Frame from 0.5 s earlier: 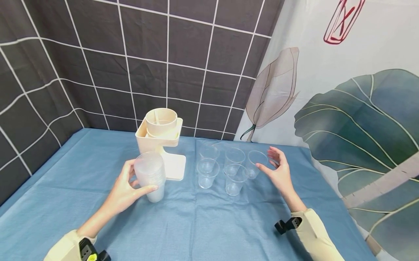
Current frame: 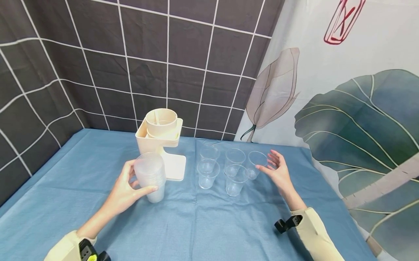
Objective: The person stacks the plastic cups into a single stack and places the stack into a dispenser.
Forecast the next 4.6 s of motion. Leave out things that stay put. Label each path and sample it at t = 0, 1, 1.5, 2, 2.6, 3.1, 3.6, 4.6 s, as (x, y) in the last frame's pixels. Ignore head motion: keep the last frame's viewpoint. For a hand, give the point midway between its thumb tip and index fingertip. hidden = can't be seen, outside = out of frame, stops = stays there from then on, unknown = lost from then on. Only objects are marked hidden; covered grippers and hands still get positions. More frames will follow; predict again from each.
clear plastic cup: (256, 164) (256, 164) (256, 164) (256, 164) (257, 162) (259, 160) (260, 157) (257, 151)
right hand: (269, 158) (263, 161) (260, 161) (259, 160) (261, 159) (263, 157) (264, 154) (260, 148)

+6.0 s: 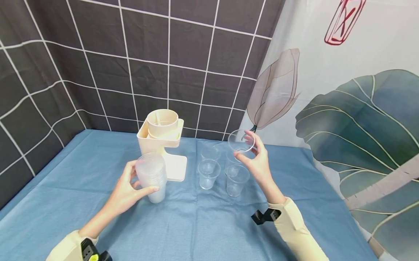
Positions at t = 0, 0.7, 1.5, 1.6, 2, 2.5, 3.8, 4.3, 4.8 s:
clear plastic cup: (240, 144) (232, 143) (221, 144) (219, 144) (211, 146) (204, 147) (185, 146) (180, 146) (174, 146)
right hand: (243, 142) (233, 142) (222, 142) (220, 142) (212, 144) (203, 146) (188, 146) (183, 145) (179, 144)

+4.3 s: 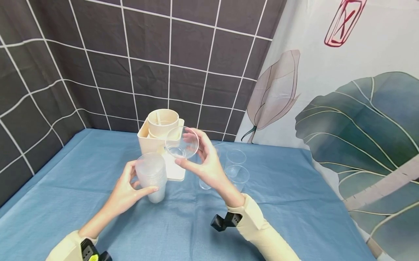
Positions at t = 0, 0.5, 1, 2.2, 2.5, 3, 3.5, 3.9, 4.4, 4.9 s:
clear plastic cup: (181, 146) (175, 145) (168, 145) (154, 154) (152, 157) (152, 160) (152, 162) stops
right hand: (184, 145) (180, 144) (173, 144) (160, 153) (159, 155) (158, 157) stops

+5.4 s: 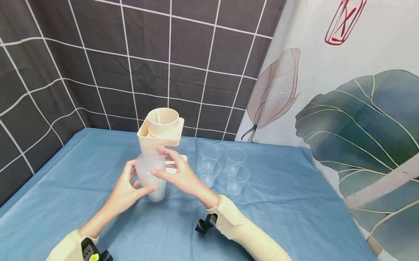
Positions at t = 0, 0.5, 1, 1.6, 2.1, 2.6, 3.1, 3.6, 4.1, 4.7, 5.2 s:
right hand: (157, 160) (159, 161) (167, 160) (188, 159) (204, 159) (218, 160) (231, 160) (241, 161) (248, 164) (246, 171) (243, 174)

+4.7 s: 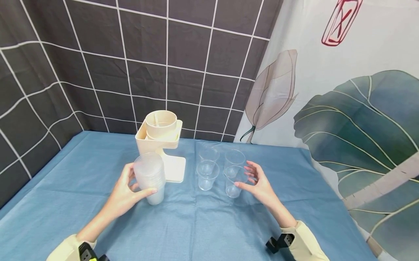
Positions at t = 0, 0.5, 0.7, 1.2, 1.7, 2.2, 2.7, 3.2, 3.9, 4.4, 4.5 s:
clear plastic cup: (234, 181) (234, 181) (234, 180) (234, 181) (233, 181) (234, 178) (236, 174) (238, 172) (231, 166) (223, 164) (222, 164)
right hand: (245, 172) (242, 175) (241, 176) (240, 177) (239, 176) (239, 176) (240, 173) (241, 169) (234, 162) (227, 160) (224, 159)

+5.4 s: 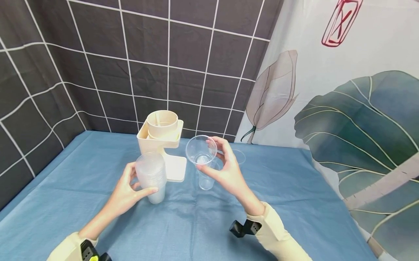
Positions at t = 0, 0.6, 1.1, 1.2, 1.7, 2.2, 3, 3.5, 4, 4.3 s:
clear plastic cup: (202, 153) (188, 147) (178, 144) (176, 144) (165, 144) (161, 145) (154, 152) (151, 157) (151, 160) (150, 162)
right hand: (206, 153) (192, 147) (183, 143) (182, 143) (174, 144) (169, 143) (162, 149) (159, 153) (158, 156) (157, 157)

